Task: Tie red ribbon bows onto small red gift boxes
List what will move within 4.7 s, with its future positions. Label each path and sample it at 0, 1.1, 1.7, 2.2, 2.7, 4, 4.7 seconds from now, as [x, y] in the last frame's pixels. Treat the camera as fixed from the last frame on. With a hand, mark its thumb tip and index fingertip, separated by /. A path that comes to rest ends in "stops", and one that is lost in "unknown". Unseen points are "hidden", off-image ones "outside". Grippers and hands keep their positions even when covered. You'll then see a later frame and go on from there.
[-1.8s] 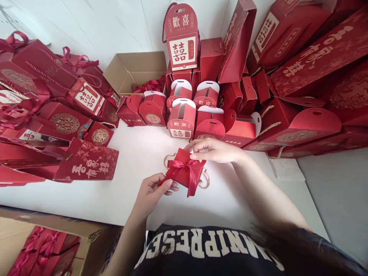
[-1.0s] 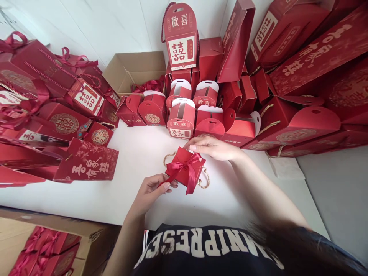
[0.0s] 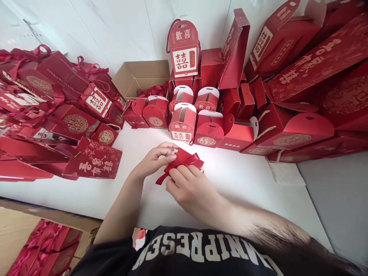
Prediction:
left hand: [176, 156]/[169, 165] [180, 163]/[167, 160] [181, 169]/[168, 161] [178, 160]/[167, 162] [183, 166]/[169, 162] [171, 178]/[168, 163] [169, 177]/[174, 187]
right hand: [174, 183]/[174, 185] [203, 182]/[189, 192] [190, 165]/[190, 160] [197, 172]/[193, 179] [208, 177]/[201, 184] [185, 162]/[182, 164] [186, 162]/[182, 163]

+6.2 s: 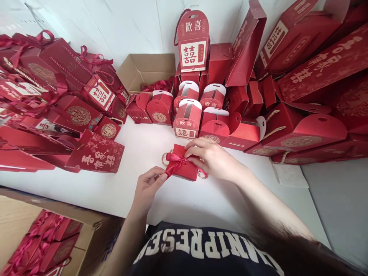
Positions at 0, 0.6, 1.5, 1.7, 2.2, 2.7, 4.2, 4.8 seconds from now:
small red gift box with ribbon bow and bead handles: [183, 163] [178, 162] [181, 160] [180, 162] [188, 132] [198, 109] [189, 118] [198, 162]
left hand: [167, 174]/[168, 178] [166, 172]/[168, 176] [166, 172]/[167, 171] [153, 166]/[156, 161] [180, 149]/[175, 99] [188, 125]/[187, 81] [182, 129]/[187, 95] [183, 167]/[200, 133]
right hand: [191, 158]/[186, 159] [185, 177]/[175, 177] [185, 180]/[183, 140] [187, 178]/[181, 135] [201, 164]/[230, 72] [213, 105]/[229, 76] [218, 112]/[220, 114] [220, 165]/[217, 153]

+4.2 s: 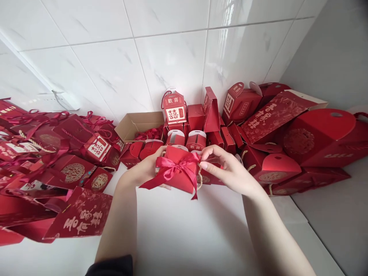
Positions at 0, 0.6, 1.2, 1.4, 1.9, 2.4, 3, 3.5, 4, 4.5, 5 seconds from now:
small red gift box with ribbon bow and bead handles: [180, 169] [193, 213] [192, 199] [192, 199] [194, 198] [195, 199] [194, 196] [194, 197] [197, 196] [201, 195] [201, 196]
left hand: [175, 179]/[177, 147] [180, 220]/[192, 180] [167, 183]/[171, 180] [181, 190]/[178, 190] [184, 199]/[178, 207] [181, 198]/[176, 204] [181, 192]/[177, 206] [181, 192]/[177, 204] [185, 194]/[186, 185] [203, 220]/[203, 193] [200, 218]/[203, 196]
right hand: [201, 165]/[204, 165] [212, 217]/[207, 203] [206, 199]/[209, 193] [205, 200]/[210, 198] [201, 191]/[212, 198] [202, 189]/[212, 195] [202, 193]/[209, 198] [201, 189]/[212, 195] [202, 186]/[215, 194] [202, 181]/[213, 191] [199, 176]/[210, 187]

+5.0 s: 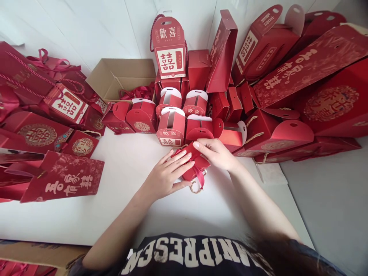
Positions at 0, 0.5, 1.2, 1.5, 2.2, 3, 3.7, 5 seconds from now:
small red gift box with ribbon bow and bead handles: [193, 163] [191, 163] [191, 163] [188, 162] [176, 157] [176, 156] [170, 162] [173, 163]
left hand: [190, 182]/[195, 163] [192, 182]/[193, 158] [174, 160]/[171, 151] [172, 160]/[168, 169] [158, 154]/[156, 149] [163, 155]/[160, 161] [167, 158]/[152, 165] [161, 155]/[154, 164]
right hand: [193, 143]/[204, 154] [195, 152]/[197, 142] [211, 148]/[215, 153] [203, 167]/[223, 176] [194, 157]/[195, 157] [175, 192]/[162, 185] [200, 171]/[204, 181] [196, 161]/[198, 161]

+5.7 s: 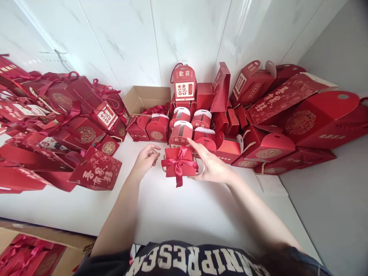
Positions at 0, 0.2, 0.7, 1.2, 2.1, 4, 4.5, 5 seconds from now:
small red gift box with ribbon bow and bead handles: [180, 163] [186, 139] [182, 131] [190, 131] [187, 134] outside [8, 129] [53, 111]
left hand: [160, 155]/[160, 151] [160, 141]/[158, 130] [177, 143]/[172, 111] [183, 141]/[180, 109] unknown
right hand: [190, 177]/[189, 138] [192, 158]/[207, 115] [185, 150]/[202, 106] [191, 146]/[211, 105] [202, 134]/[198, 114] [209, 136]/[207, 128] [207, 136]/[204, 130] [210, 137]/[206, 133]

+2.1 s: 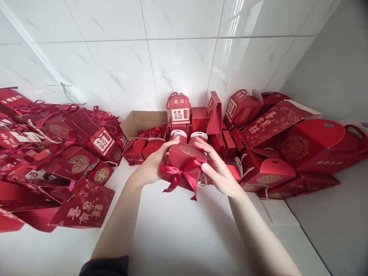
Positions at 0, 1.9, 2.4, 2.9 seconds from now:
small red gift box with ribbon bow and bead handles: [185, 166] outside [1, 168] [52, 143]
right hand: [201, 165]/[195, 144] [209, 166]/[206, 156] [206, 164]/[203, 157] [209, 166]/[205, 160]

